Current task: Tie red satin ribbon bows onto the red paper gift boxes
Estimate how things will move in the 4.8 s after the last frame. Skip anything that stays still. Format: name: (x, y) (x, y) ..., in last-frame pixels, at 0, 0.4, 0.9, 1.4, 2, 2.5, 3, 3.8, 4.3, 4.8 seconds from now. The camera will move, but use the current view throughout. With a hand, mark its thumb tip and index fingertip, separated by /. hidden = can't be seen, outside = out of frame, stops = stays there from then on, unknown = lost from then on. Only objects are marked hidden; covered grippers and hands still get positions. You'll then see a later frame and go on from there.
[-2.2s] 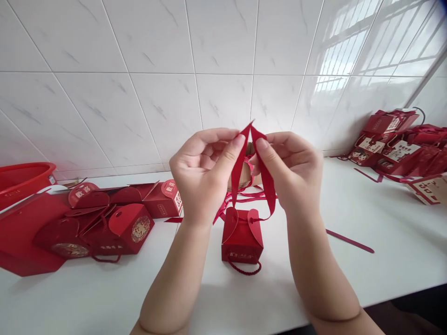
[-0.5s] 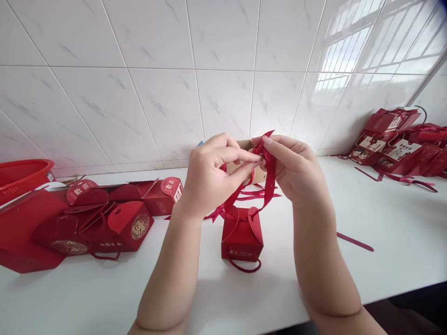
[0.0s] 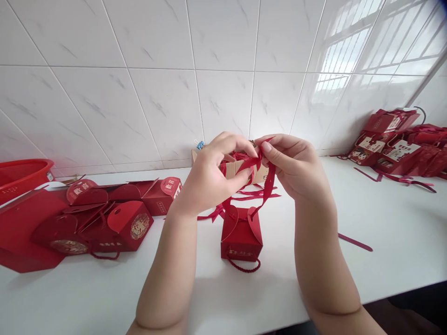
red satin ribbon: (260, 167) (250, 168) (248, 162) (247, 159) (244, 173) (244, 192) (241, 201) (240, 212) (241, 214) (242, 216)
left hand: (252, 170)/(260, 160) (251, 171)/(248, 176) (245, 163)/(254, 162) (246, 159)/(247, 166) (209, 163)/(213, 166) (186, 179)/(188, 179) (188, 184)/(189, 187) (199, 205)/(192, 208) (197, 209)/(186, 213) (195, 208)/(186, 215)
right hand: (263, 146)/(257, 147) (260, 163)/(253, 160) (257, 163)/(251, 160) (258, 160)/(254, 158) (281, 175)/(278, 176) (293, 197)/(289, 196) (307, 190)/(306, 195) (307, 189)/(311, 200) (305, 190)/(307, 200) (292, 202)/(296, 207)

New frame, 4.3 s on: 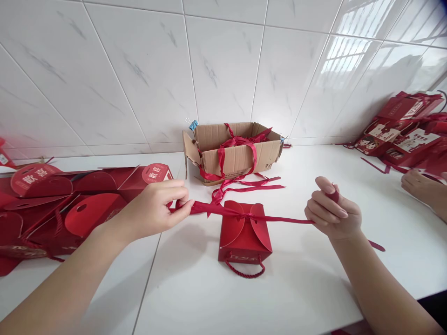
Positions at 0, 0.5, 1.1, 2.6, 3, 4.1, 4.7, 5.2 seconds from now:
small red gift box with rope handle: (244, 234) (244, 234) (244, 234) (251, 244) (249, 242) (248, 247) (252, 244) (253, 241)
red satin ribbon: (244, 215) (245, 218) (245, 219) (261, 215) (254, 212) (243, 217) (249, 214) (257, 204)
left hand: (186, 207)/(171, 214) (185, 206)/(171, 215) (183, 210)/(170, 218) (257, 231)/(249, 227) (249, 206)/(238, 224) unknown
right hand: (329, 186)/(324, 197) (310, 201)/(310, 206) (305, 205)/(306, 211) (274, 222)/(253, 208) (257, 217)/(255, 209) (249, 211)/(247, 217) (255, 222)/(255, 234) (255, 211)/(258, 209)

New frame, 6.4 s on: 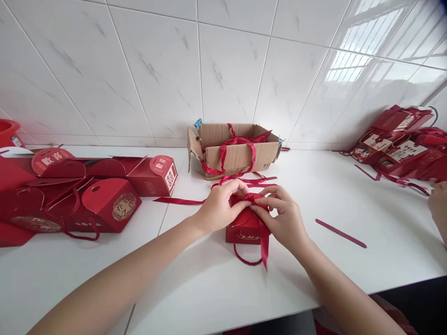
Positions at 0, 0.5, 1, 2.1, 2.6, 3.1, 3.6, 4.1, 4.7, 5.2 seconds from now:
small red gift box with rope handle: (246, 224) (245, 228) (240, 227) (246, 226) (250, 233) stops
red satin ribbon: (253, 202) (253, 204) (252, 201) (254, 206) (255, 218) (252, 216) (253, 217) (252, 218) (255, 216) (257, 217)
left hand: (248, 202)/(249, 199) (250, 200)/(248, 197) (246, 205)/(247, 205) (244, 203)/(250, 211) (247, 210)/(251, 218) (244, 215)/(250, 214) (246, 212)/(248, 212) (245, 214)/(247, 214) (251, 214)/(245, 217) (255, 221)/(241, 216)
right hand: (254, 205)/(251, 205) (252, 202)/(252, 216) (251, 203)/(244, 210) (268, 195)/(258, 183) (273, 216)/(259, 216) (277, 221)/(254, 211) (272, 218)/(274, 216) (272, 217)/(274, 216) (270, 214)/(268, 209) (270, 209)/(268, 205)

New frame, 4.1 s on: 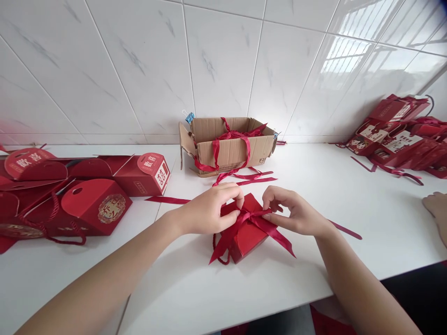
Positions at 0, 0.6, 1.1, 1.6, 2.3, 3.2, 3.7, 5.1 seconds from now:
red satin ribbon: (246, 216) (248, 214) (250, 215) (252, 214) (253, 210) (256, 214) (244, 215) (248, 213)
left hand: (238, 213)/(240, 212) (244, 213)/(238, 215) (248, 220)/(234, 215) (248, 220)/(234, 216) (256, 211)/(240, 217) (254, 213)/(238, 218) (245, 195)/(235, 215) (247, 201)/(225, 211)
right hand: (266, 215)/(268, 213) (264, 212)/(262, 207) (264, 206)/(262, 202) (262, 207)/(261, 200) (262, 205)/(266, 201) (264, 208)/(259, 197) (264, 214)/(241, 213) (266, 216)/(258, 209)

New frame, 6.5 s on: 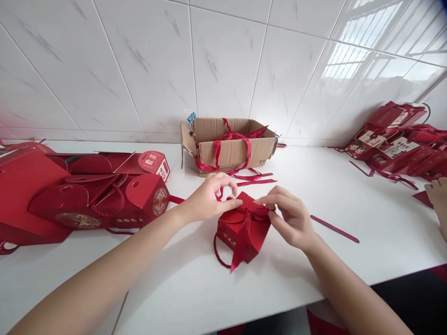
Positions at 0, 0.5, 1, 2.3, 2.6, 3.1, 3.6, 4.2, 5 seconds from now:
small red gift box with rope handle: (244, 229) (249, 233) (250, 235) (252, 236) (254, 236) (252, 237) (250, 234) (242, 240) (229, 248)
red satin ribbon: (249, 214) (257, 215) (259, 219) (259, 221) (260, 221) (259, 219) (256, 220) (247, 227) (234, 238)
left hand: (242, 202)/(236, 198) (261, 212)/(254, 216) (258, 220)/(255, 222) (257, 221)/(253, 223) (257, 222)/(253, 223) (258, 218)/(254, 218) (228, 185)/(229, 193) (227, 184)/(228, 192) (226, 184)/(226, 190)
right hand: (273, 214)/(256, 209) (270, 203)/(270, 190) (269, 208)/(264, 206) (266, 203)/(261, 192) (271, 199)/(266, 181) (271, 187)/(261, 182) (286, 216)/(262, 183) unknown

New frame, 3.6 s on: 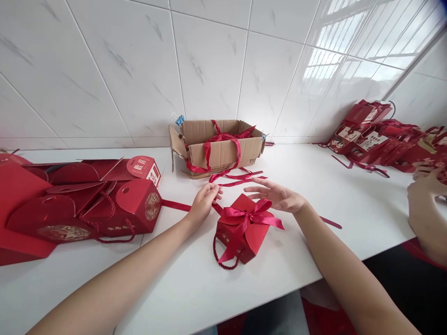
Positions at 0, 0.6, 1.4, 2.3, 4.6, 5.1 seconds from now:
small red gift box with rope handle: (244, 231) (236, 237) (224, 246) (289, 169) (291, 147) (291, 147)
red satin ribbon: (248, 217) (240, 224) (228, 236) (293, 156) (292, 139) (292, 139)

